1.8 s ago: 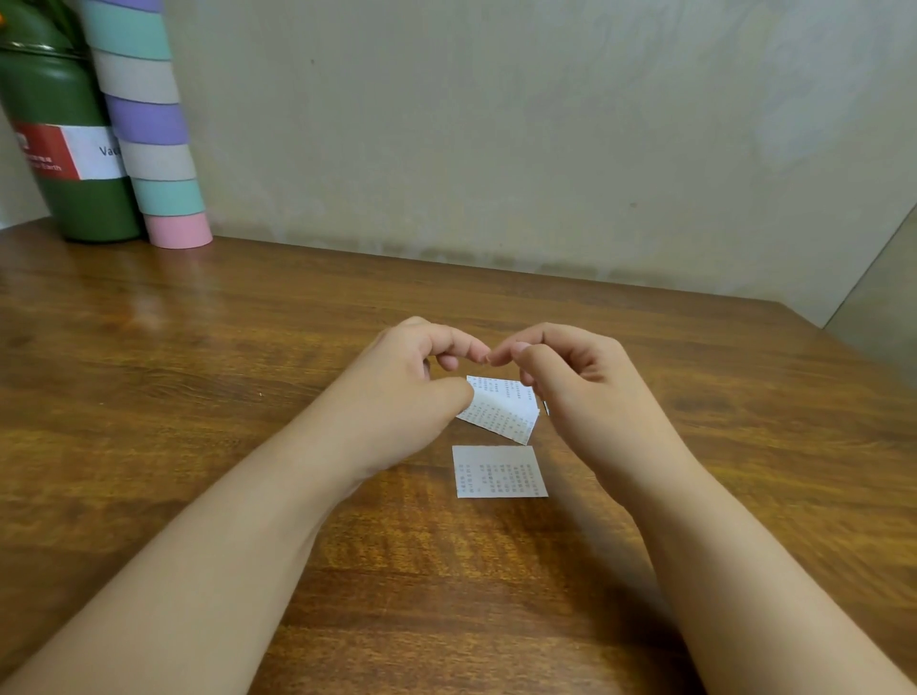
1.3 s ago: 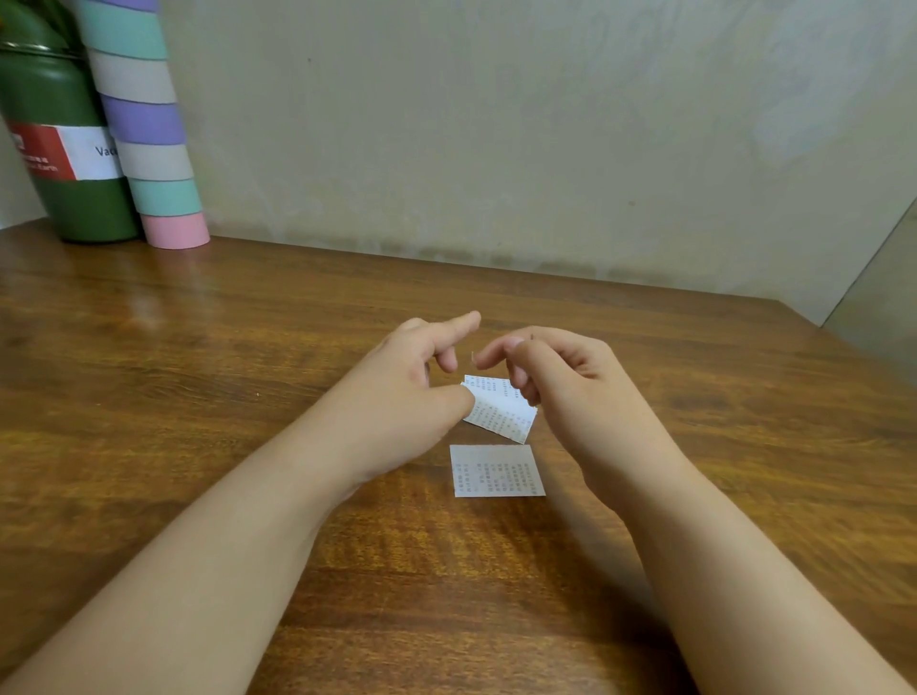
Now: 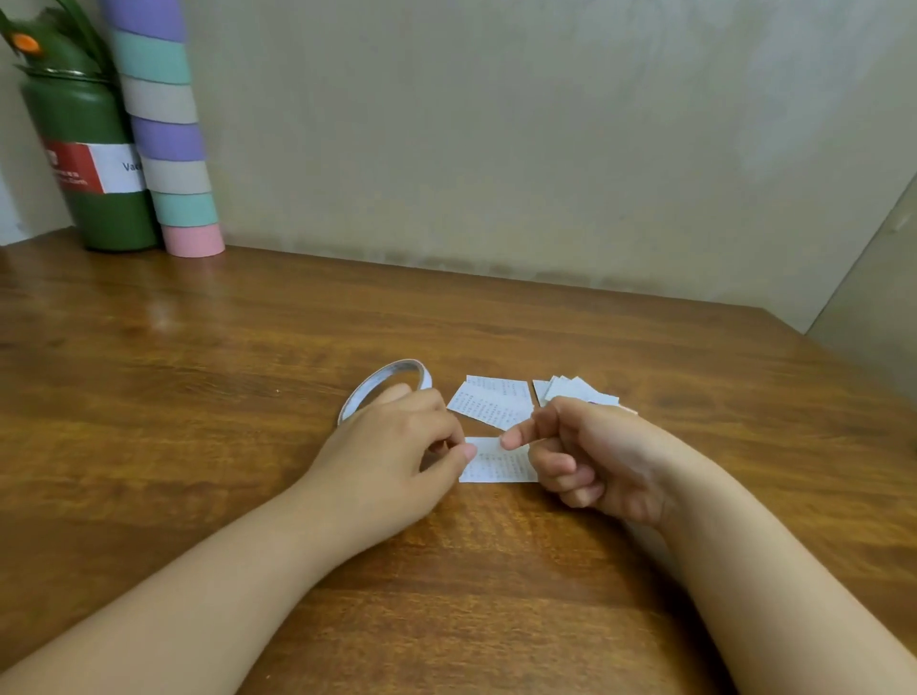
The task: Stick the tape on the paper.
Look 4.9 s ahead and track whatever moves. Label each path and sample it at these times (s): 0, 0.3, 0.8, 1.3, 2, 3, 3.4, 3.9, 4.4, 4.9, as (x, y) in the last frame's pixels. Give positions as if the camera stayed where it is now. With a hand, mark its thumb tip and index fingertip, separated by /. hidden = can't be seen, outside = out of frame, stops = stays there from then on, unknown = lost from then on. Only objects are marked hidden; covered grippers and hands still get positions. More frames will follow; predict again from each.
small piece of tape: (503, 446) (496, 452) (485, 455) (489, 462) (494, 462) (494, 461) hidden hidden hidden hidden
left hand: (484, 443)/(471, 458) (481, 454)/(488, 458) (479, 465)/(487, 463) (478, 463)/(483, 466) (487, 471)/(497, 466) (480, 485)/(513, 455) (480, 482)/(497, 457) (478, 482)/(498, 450) (480, 461)/(491, 459) (480, 459)/(481, 466)
right hand: (534, 421)/(500, 447) (534, 431)/(494, 454) (520, 433)/(483, 456) (519, 436)/(487, 462) (527, 433)/(501, 462) (542, 445)/(495, 462) (546, 449)/(501, 461) (550, 435)/(518, 453) (527, 428)/(509, 444) (506, 402)/(518, 372)

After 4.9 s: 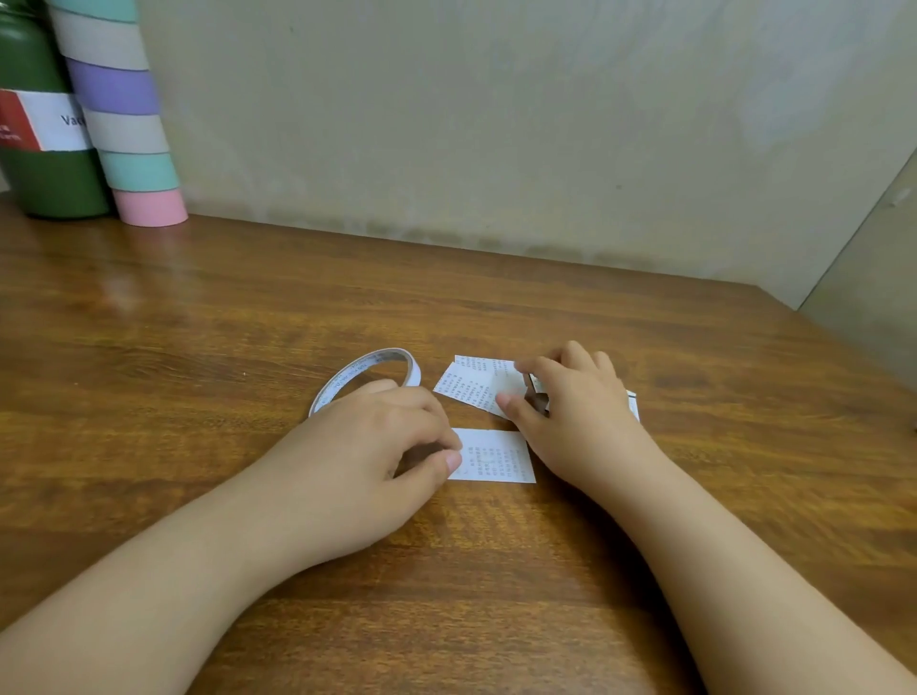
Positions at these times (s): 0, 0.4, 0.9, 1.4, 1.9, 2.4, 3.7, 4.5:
paper slip with dense text and a blank margin: (479, 388) (482, 382) (497, 378) (502, 373) (536, 355) (506, 451) (495, 459) (499, 420)
paper slip with sparse text: hidden hidden hidden (508, 336) (493, 384) stops
left hand: (471, 448)/(472, 455) (461, 443)/(469, 456) (465, 466)/(470, 472) (480, 479)/(487, 462) (482, 497)/(495, 452) (474, 498)/(495, 454) (448, 481)/(464, 477) (445, 437)/(446, 440)
right hand: (498, 384)/(510, 352) (490, 397)/(508, 378) (518, 372)/(518, 366) (523, 363)/(522, 364) (557, 342)/(552, 362) (509, 421)/(526, 442) (505, 427)/(517, 443) (508, 401)/(526, 414)

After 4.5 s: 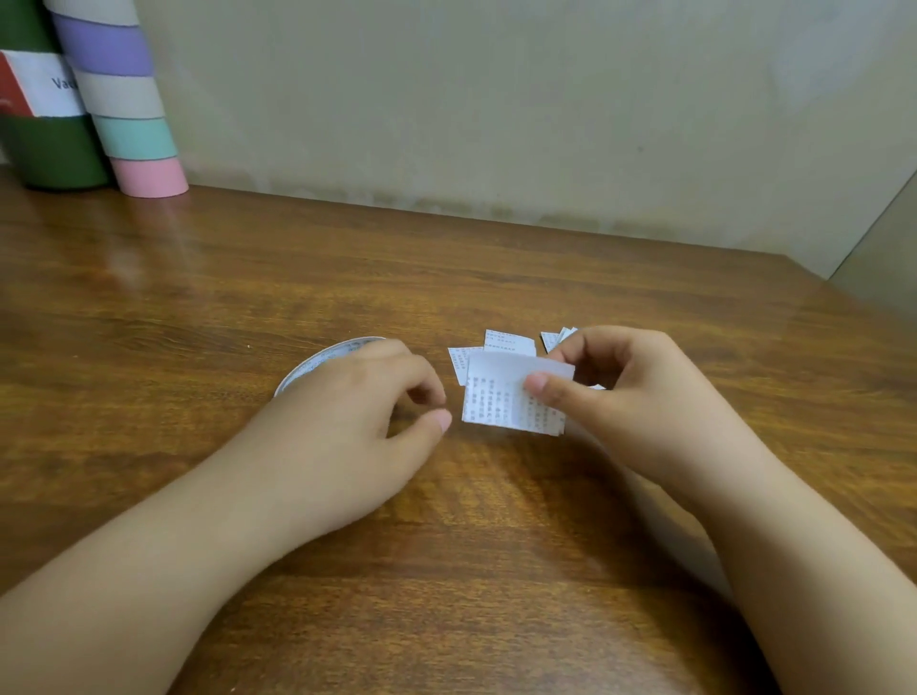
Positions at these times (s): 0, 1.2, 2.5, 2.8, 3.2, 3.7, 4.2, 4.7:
paper slip with dense text and a blank margin: (516, 393) (493, 378) (514, 385) (516, 386) (513, 383) (501, 345) stops
left hand: (459, 410)/(460, 414) (486, 333)/(498, 392) (496, 322)/(508, 374) (494, 381)/(481, 387) (481, 380)/(477, 373) (466, 357)/(455, 351) (469, 348)/(458, 356) (469, 349)/(457, 359)
right hand: (525, 373)/(544, 387) (501, 372)/(495, 360) (511, 347)/(519, 373) (507, 348)/(516, 376) (498, 356)/(512, 373) (530, 334)/(543, 360) (525, 333)/(551, 360) (525, 330)/(554, 350)

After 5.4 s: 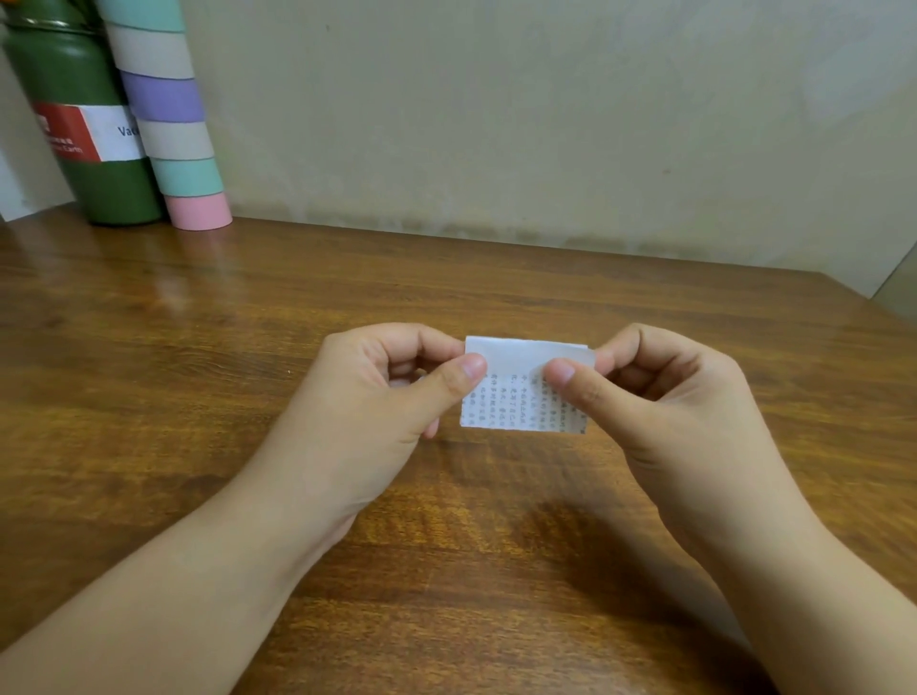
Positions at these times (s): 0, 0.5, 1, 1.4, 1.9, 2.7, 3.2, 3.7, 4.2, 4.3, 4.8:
paper slip with text and a drawing: hidden hidden hidden hidden (517, 369) (523, 417) (524, 397) (522, 393) stops
paper slip with dense text and a blank margin: (526, 384) (524, 384) (523, 381) (522, 382) (517, 414) (509, 462) hidden hidden hidden hidden hidden
left hand: (490, 358)/(486, 370) (486, 350)/(491, 372) (484, 349)/(496, 375) (484, 349)/(494, 380) (501, 366)/(487, 375) (500, 391)/(477, 419) (502, 381)/(487, 389) (483, 370)/(485, 387) stops
right hand: (551, 373)/(581, 392) (553, 366)/(580, 393) (556, 354)/(593, 385) (558, 356)/(599, 364) (611, 292)/(560, 378) (537, 382)/(584, 440) (539, 374)/(566, 424) (540, 367)/(574, 427) (544, 359)/(576, 428) stops

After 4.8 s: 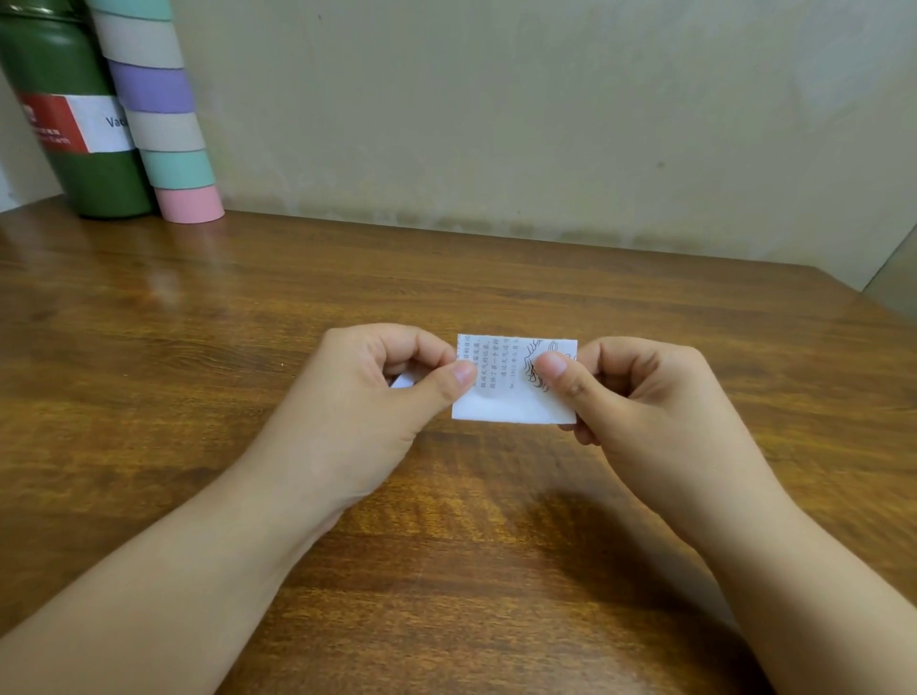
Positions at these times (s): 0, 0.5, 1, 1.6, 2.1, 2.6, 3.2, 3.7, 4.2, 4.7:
paper slip with text and a drawing: (516, 378) (517, 378) (518, 374) (522, 379) (518, 396) (520, 476) stops
left hand: (478, 363)/(472, 379) (485, 367)/(470, 376) (481, 361)/(473, 376) (487, 374)/(480, 398) (481, 374)/(487, 384) (493, 460)/(471, 466) stops
right hand: (536, 347)/(567, 415) (544, 340)/(564, 412) (539, 341)/(532, 386) (535, 342)/(531, 398) (524, 362)/(524, 403) (479, 458)/(527, 455) (486, 449)/(526, 442) (509, 435)/(529, 442) (481, 466)/(531, 449) (504, 443)/(531, 443)

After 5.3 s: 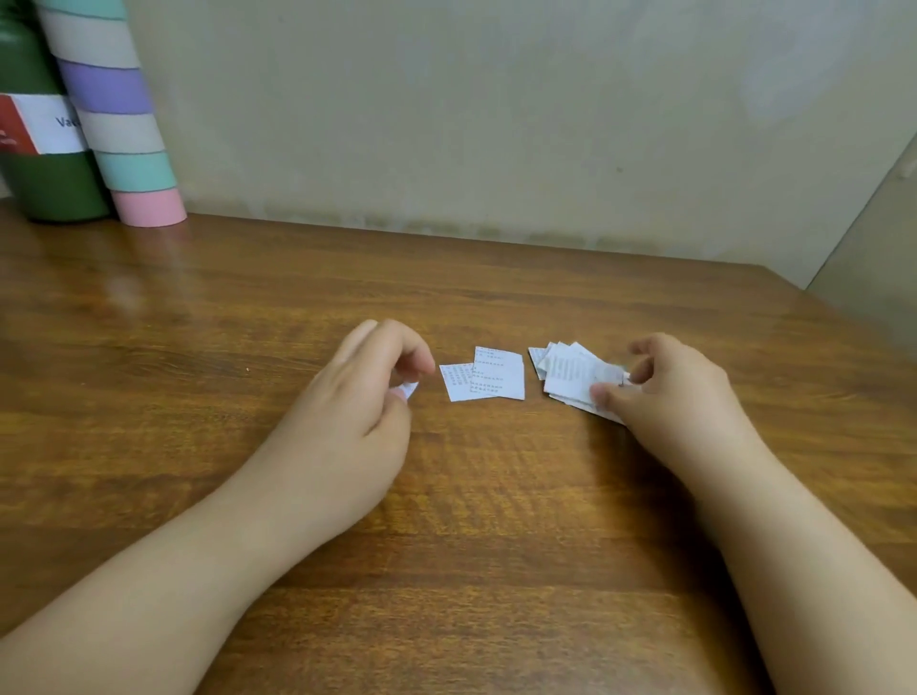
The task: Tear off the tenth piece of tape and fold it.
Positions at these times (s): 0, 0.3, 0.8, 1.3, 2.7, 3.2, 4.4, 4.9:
white tape roll: (401, 390) (438, 383) (467, 353) (447, 337) (443, 358) (397, 386) (395, 357) (398, 364)
paper slip with text and a drawing: (587, 381) (557, 382) stops
small piece of white tape: hidden hidden hidden hidden (458, 362) (451, 372) hidden (421, 310)
left hand: (395, 382)/(439, 379) (432, 380)/(452, 374) (469, 370)/(481, 410) (464, 378)/(492, 369) (460, 374)/(468, 393) (453, 378)/(450, 408) (399, 364)/(477, 314) (407, 336)/(443, 325)
right hand: (598, 377)/(622, 348) (465, 387)/(448, 342) (505, 352)/(495, 300) (485, 351)/(484, 316) (463, 373)/(466, 374) (453, 375)/(459, 385) unknown

